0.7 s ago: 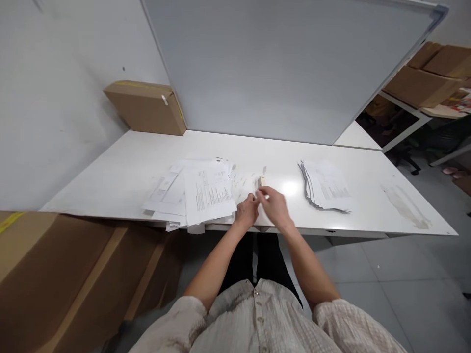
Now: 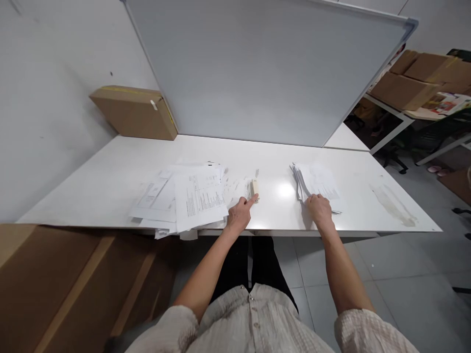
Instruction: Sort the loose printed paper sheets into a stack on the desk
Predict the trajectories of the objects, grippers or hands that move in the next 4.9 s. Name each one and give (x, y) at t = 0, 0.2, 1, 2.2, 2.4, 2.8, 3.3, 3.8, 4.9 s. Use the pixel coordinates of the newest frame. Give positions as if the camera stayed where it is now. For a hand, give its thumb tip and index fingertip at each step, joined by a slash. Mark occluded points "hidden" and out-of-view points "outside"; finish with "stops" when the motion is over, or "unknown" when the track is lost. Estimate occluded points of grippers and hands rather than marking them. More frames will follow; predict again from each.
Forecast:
white sheet with blank back: (318, 183) (318, 184) (271, 227) (283, 216) (284, 215) (282, 214) (281, 215) (281, 215) hidden
blank white sheet: hidden hidden (318, 186) (318, 186) (318, 186) (318, 186) (316, 186) (317, 186) (282, 213)
left hand: (243, 207)/(255, 195) (244, 207)/(255, 195) (250, 206)/(252, 194) (251, 208)/(257, 199) (254, 212)/(260, 206) (253, 212)/(259, 208) (253, 212)/(259, 208) (252, 212)/(259, 208) (257, 216)/(264, 211)
right hand: (312, 200)/(311, 202) (316, 198)/(313, 202) (294, 230)/(294, 242) (305, 220)/(302, 217) (308, 215)/(310, 214) (314, 209)/(313, 204) (320, 208)/(316, 206) (322, 203)/(321, 204) (275, 237)/(270, 236)

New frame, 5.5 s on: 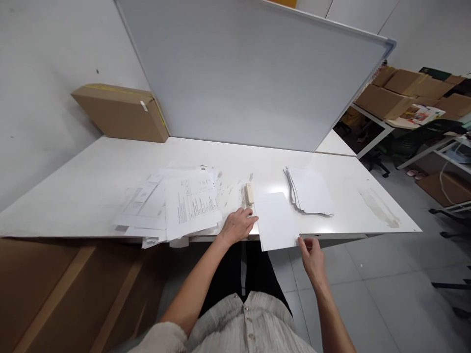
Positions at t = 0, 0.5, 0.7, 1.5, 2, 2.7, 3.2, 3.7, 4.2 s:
left hand: (250, 221)/(256, 219) (250, 222)/(256, 220) (250, 222)/(256, 220) (261, 217)/(259, 228) (259, 216)/(251, 227) (260, 215)/(251, 226) (260, 214)/(251, 226) (262, 215)/(253, 226) (259, 214)/(254, 226)
right hand: (299, 237)/(302, 240) (294, 237)/(293, 239) (292, 235)/(291, 237) (300, 243)/(298, 245) (293, 237)/(290, 239) (288, 225)/(290, 232) (289, 225)/(291, 233) (292, 226)/(290, 229) (294, 226)/(291, 221)

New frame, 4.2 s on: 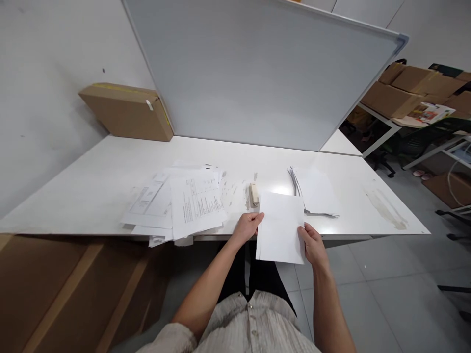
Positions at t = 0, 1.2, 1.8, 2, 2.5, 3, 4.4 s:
blank white sheet: (281, 227) (291, 222) (282, 223) (280, 223) (279, 223) (278, 229) (283, 241)
left hand: (263, 214)/(259, 226) (259, 215)/(256, 224) (260, 216)/(261, 223) (260, 216)/(261, 223) (263, 216)/(261, 222) (261, 219)/(266, 217) (266, 219)/(264, 223)
right hand: (299, 227)/(296, 222) (308, 223)/(304, 222) (298, 221)/(296, 225) (296, 220)/(294, 224) (296, 222)/(300, 216) (293, 229)/(290, 226) (299, 234)/(297, 238)

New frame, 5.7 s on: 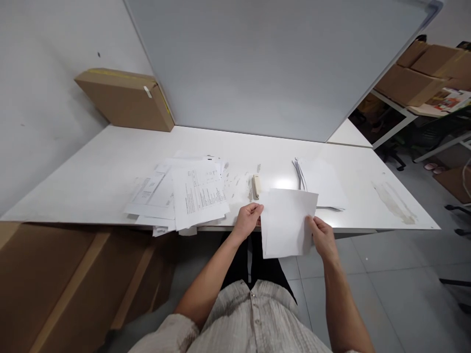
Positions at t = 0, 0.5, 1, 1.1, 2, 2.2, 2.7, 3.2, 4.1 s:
blank white sheet: (287, 222) (289, 214) (284, 206) (290, 195) (299, 231) (291, 230) (281, 221) stops
left hand: (265, 204)/(263, 212) (259, 200)/(258, 208) (265, 196)/(263, 205) (265, 193)/(265, 197) (260, 206)/(261, 202) (251, 199)/(256, 190) stops
right hand: (308, 218)/(307, 226) (304, 206)/(306, 214) (302, 203)/(298, 195) (306, 197)/(303, 192) (307, 221)/(304, 222) (300, 222)/(299, 226) (289, 213)/(293, 220) stops

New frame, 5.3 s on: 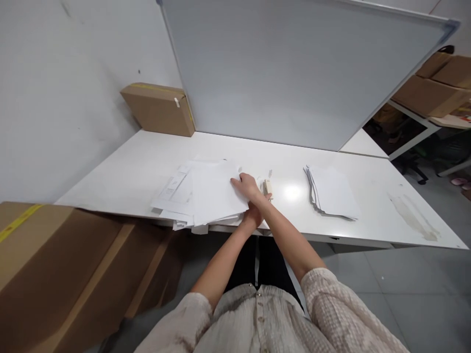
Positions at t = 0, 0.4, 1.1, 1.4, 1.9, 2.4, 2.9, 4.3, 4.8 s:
sheet with small printed table: (333, 192) (333, 192) (333, 187) (330, 184) (353, 194) (290, 224) (287, 226) hidden hidden
sheet with large printed table: hidden hidden hidden hidden hidden (336, 190) (330, 190) (291, 216) (294, 194)
left hand: (268, 204)/(269, 196) (261, 203)/(271, 194) (261, 203)/(270, 194) (261, 203)/(270, 193) (274, 205)/(270, 194) (273, 213)/(273, 217) (271, 215)/(273, 216) (279, 213)/(280, 217) (272, 200)/(273, 201)
right hand: (230, 180)/(234, 184) (318, 186)/(326, 183) (329, 205)/(324, 206) (326, 199)/(326, 204) (375, 205)/(372, 205) (326, 206)/(325, 208) (325, 192)/(322, 196) (313, 216)/(311, 208) (310, 200)/(309, 194)

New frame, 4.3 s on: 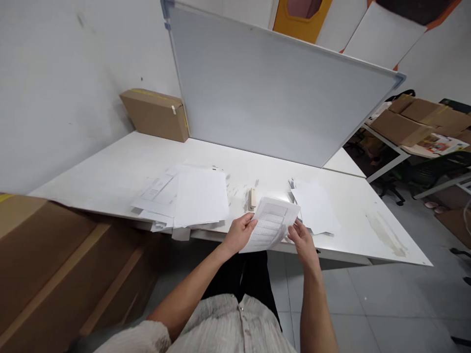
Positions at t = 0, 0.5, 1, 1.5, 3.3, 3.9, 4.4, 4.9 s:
sheet with large printed table: (270, 225) (274, 203) (273, 222) (274, 238) (203, 195) stops
sheet with dense printed table: hidden hidden hidden hidden (309, 204) (313, 201) (283, 239) (266, 228)
left hand: (258, 220)/(259, 224) (253, 207)/(255, 208) (258, 216)/(255, 224) (245, 209)/(252, 201) unknown
right hand: (291, 225)/(291, 218) (289, 209)/(289, 204) (289, 219)/(290, 215) (284, 232)/(285, 231) (248, 193)/(249, 187) (304, 200)/(302, 201) (307, 226)/(302, 236) (305, 210)/(304, 213)

